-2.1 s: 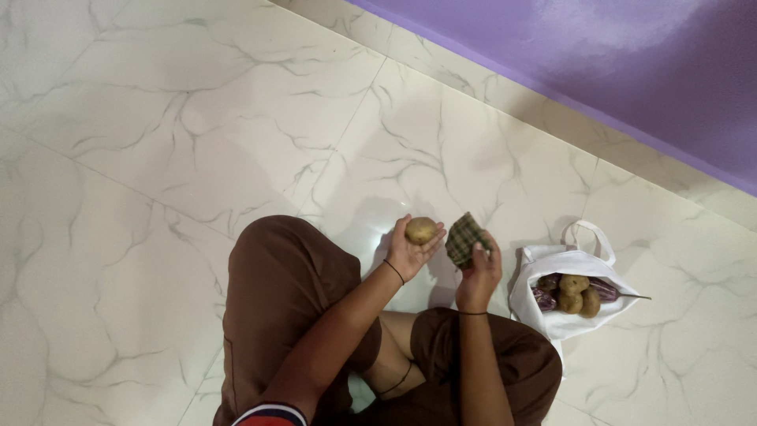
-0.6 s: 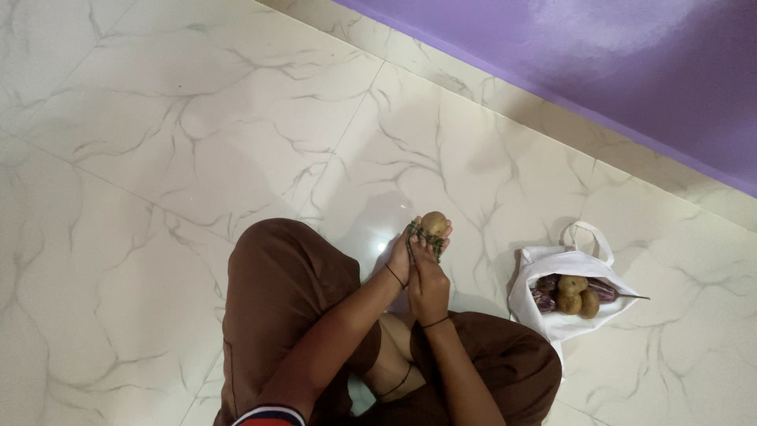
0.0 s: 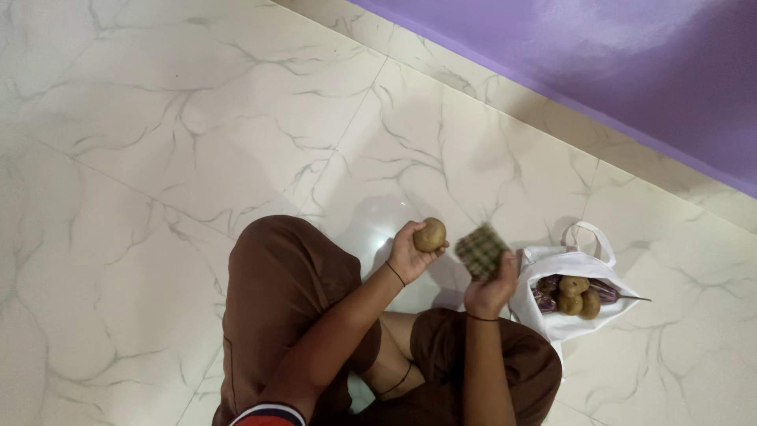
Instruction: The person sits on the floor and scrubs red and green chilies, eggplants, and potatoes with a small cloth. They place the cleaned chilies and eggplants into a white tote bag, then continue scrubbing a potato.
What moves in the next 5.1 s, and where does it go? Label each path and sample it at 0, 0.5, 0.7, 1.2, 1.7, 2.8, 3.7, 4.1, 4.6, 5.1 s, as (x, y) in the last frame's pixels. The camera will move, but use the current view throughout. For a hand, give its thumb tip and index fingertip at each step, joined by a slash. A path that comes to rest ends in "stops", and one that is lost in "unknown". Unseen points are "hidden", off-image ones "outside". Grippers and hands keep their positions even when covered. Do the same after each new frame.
green checkered cloth: (480, 251) (445, 234) (436, 237) (421, 239) (419, 246) (441, 233) (481, 243) (433, 233) (415, 245) (437, 266)
left hand: (423, 222)/(436, 225) (431, 225)/(441, 230) (424, 225)/(435, 223) (411, 210)/(425, 229) (406, 213)/(428, 215) (426, 223)/(431, 217) (415, 213)/(441, 221) (401, 215)/(443, 224) (390, 214)/(424, 223) (399, 211)/(421, 213)
right hand: (505, 253)/(494, 242) (451, 248)/(453, 224) (440, 252)/(441, 224) (418, 265)/(416, 241) (431, 258)/(428, 246) (428, 253)/(438, 235) (493, 242)/(493, 235) (426, 246)/(424, 227) (414, 256)/(409, 237) (445, 259)/(431, 249)

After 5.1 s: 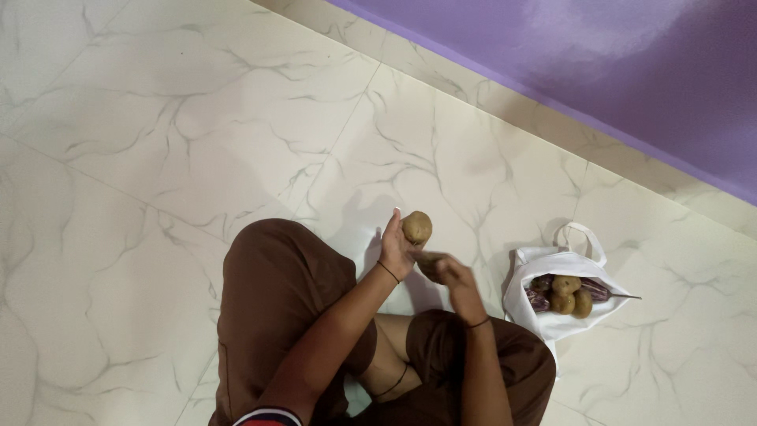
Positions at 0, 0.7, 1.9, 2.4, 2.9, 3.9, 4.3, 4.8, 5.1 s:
brown potato: (416, 226) hidden (417, 223) (434, 249) (428, 243) (416, 231) (427, 251) (421, 230) (415, 226)
green checkered cloth: (432, 265) (425, 232) (435, 256) (445, 232) (422, 237) (456, 242) (434, 247) (411, 245) (409, 248)
left hand: (394, 212)/(416, 214) (411, 217)/(437, 227) (396, 208)/(423, 214) (430, 228)/(442, 236) (408, 212)/(422, 235) (404, 218)/(412, 226) (418, 220)/(447, 233) (384, 216)/(423, 226) (380, 211)/(419, 219)
right hand: (439, 259)/(426, 248) (420, 248)/(422, 228) (455, 246)/(442, 244) (455, 243)/(453, 229) (417, 260)/(415, 238) (462, 245)/(459, 241) (435, 250)/(432, 227) (414, 262)/(407, 236) (415, 270)/(406, 249)

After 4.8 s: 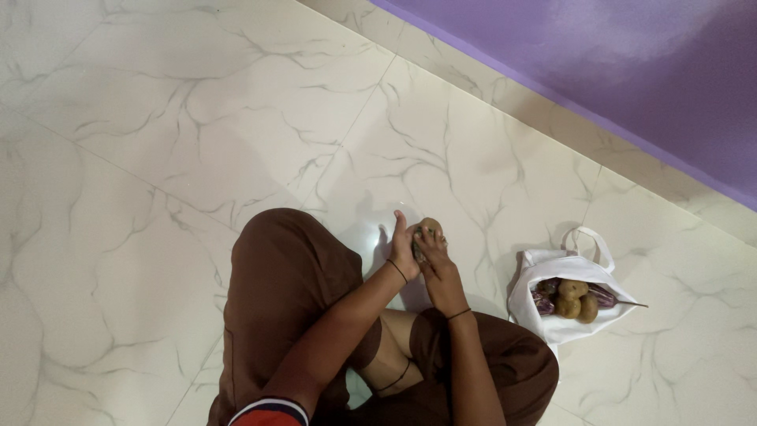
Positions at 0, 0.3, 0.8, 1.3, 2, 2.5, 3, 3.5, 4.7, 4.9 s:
brown potato: (429, 227) (423, 223) hidden hidden (421, 226) (426, 231) (432, 248) hidden (438, 253) (442, 249)
green checkered cloth: (420, 243) (417, 245) (439, 244) (429, 233) (422, 242) (421, 250) (440, 233) (431, 238) (457, 242) (477, 227)
left hand: (393, 211)/(432, 223) (389, 206)/(428, 216) (431, 222)/(453, 237) (409, 213)/(435, 229) (393, 206)/(425, 218) (408, 209)/(428, 226) (429, 217)/(447, 230) (415, 213)/(433, 232) (437, 221)/(455, 243) (437, 221)/(454, 244)
right hand: (422, 259)/(417, 233) (423, 268)/(415, 246) (441, 243)/(440, 230) (426, 252)/(423, 236) (419, 262)/(419, 249) (426, 255)/(427, 250) (447, 243)/(444, 226) (431, 260)/(423, 243) (481, 240)/(480, 232) (477, 239)/(479, 229)

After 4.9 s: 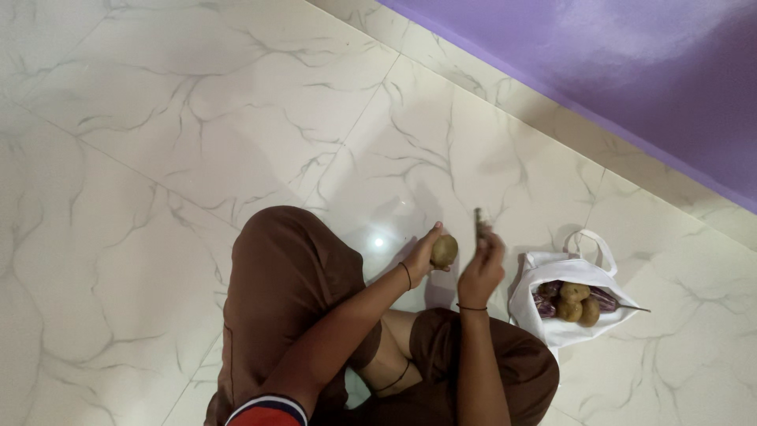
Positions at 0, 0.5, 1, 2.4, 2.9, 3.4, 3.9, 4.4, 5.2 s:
brown potato: (444, 250) (436, 241) (430, 234) hidden (428, 229) (429, 236) (440, 254) (430, 243) (414, 226)
green checkered cloth: (479, 228) (448, 243) (433, 254) (451, 241) (429, 241) (466, 247) (450, 240) (442, 237) (418, 245)
left hand: (438, 221)/(456, 245) (436, 221)/(442, 244) (421, 217)/(432, 233) (426, 218)/(439, 231) (412, 211)/(426, 226) (417, 213)/(428, 225) (437, 225)/(454, 244) (428, 221)/(439, 233) (403, 211)/(415, 221)
right hand: (479, 240)/(481, 230) (436, 257)/(432, 239) (425, 269)/(420, 254) (432, 247)/(428, 231) (425, 253)/(419, 241) (473, 247)/(466, 242) (453, 246)/(451, 234) (431, 254)/(427, 234) (416, 263)/(413, 250)

